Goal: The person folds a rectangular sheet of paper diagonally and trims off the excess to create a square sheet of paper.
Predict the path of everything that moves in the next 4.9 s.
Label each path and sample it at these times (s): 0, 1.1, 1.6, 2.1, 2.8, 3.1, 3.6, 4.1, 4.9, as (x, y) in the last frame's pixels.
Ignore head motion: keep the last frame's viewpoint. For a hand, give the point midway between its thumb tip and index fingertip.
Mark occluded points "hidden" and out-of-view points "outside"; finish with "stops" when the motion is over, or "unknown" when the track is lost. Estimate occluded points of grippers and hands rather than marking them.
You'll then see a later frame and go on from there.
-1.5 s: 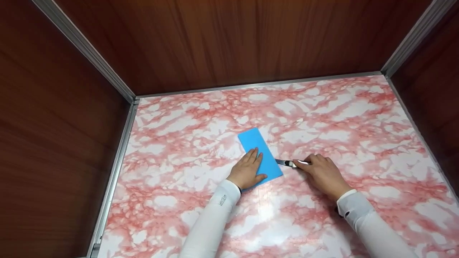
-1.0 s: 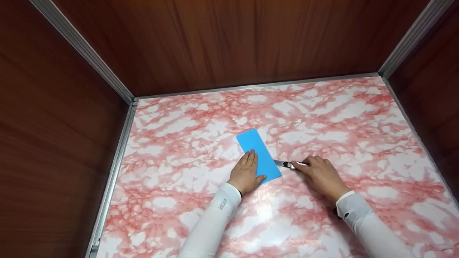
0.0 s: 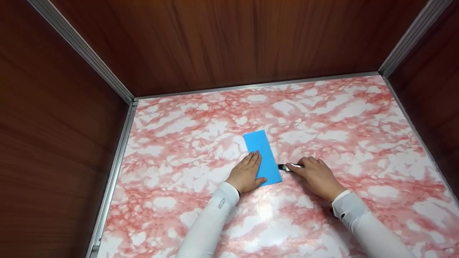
utility knife: (290, 167) (295, 161) (292, 161) (286, 158) (289, 153) (289, 154) (289, 154) (285, 152) (288, 151)
right hand: (294, 167) (301, 161) (299, 161) (290, 158) (295, 154) (295, 154) (295, 154) (290, 152) (294, 151)

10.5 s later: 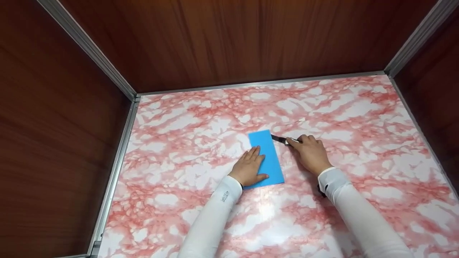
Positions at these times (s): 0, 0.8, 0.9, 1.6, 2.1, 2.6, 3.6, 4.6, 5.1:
utility knife: (288, 141) (280, 137) (280, 136) (302, 132) (338, 138) (337, 138) (344, 143) stops
blue paper sheet: hidden (268, 159) (268, 159) (267, 163) (267, 163) (267, 163) (267, 163) (254, 167) (254, 166)
right hand: (294, 142) (285, 136) (286, 136) (308, 133) (341, 136) (343, 137) (273, 167) (270, 169) (260, 164)

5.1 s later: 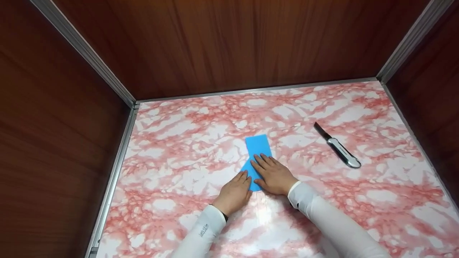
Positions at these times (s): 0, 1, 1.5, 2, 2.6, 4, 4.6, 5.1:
blue paper sheet: (249, 169) (262, 168) (263, 167) (263, 167) (260, 166) (259, 166) (258, 163) (256, 161)
narrow blue paper strip: (260, 151) (284, 151) (296, 150) (300, 156) stops
left hand: (254, 181) (255, 181) (254, 178) (254, 178) (254, 178) (253, 173) (241, 163) (232, 158)

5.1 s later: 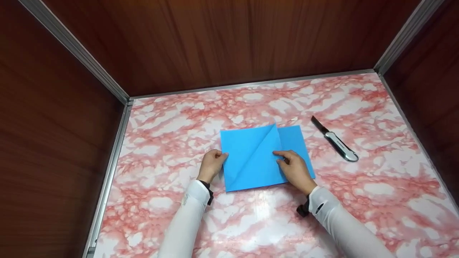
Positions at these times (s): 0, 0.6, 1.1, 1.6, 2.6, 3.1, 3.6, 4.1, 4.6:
left hand: (229, 154) (231, 155) (231, 155) (233, 146) (254, 164) (250, 170) (245, 176) (242, 165) (220, 146)
right hand: (279, 154) (277, 154) (277, 154) (273, 152) (266, 154) (267, 146) (269, 145) (281, 145) (315, 141)

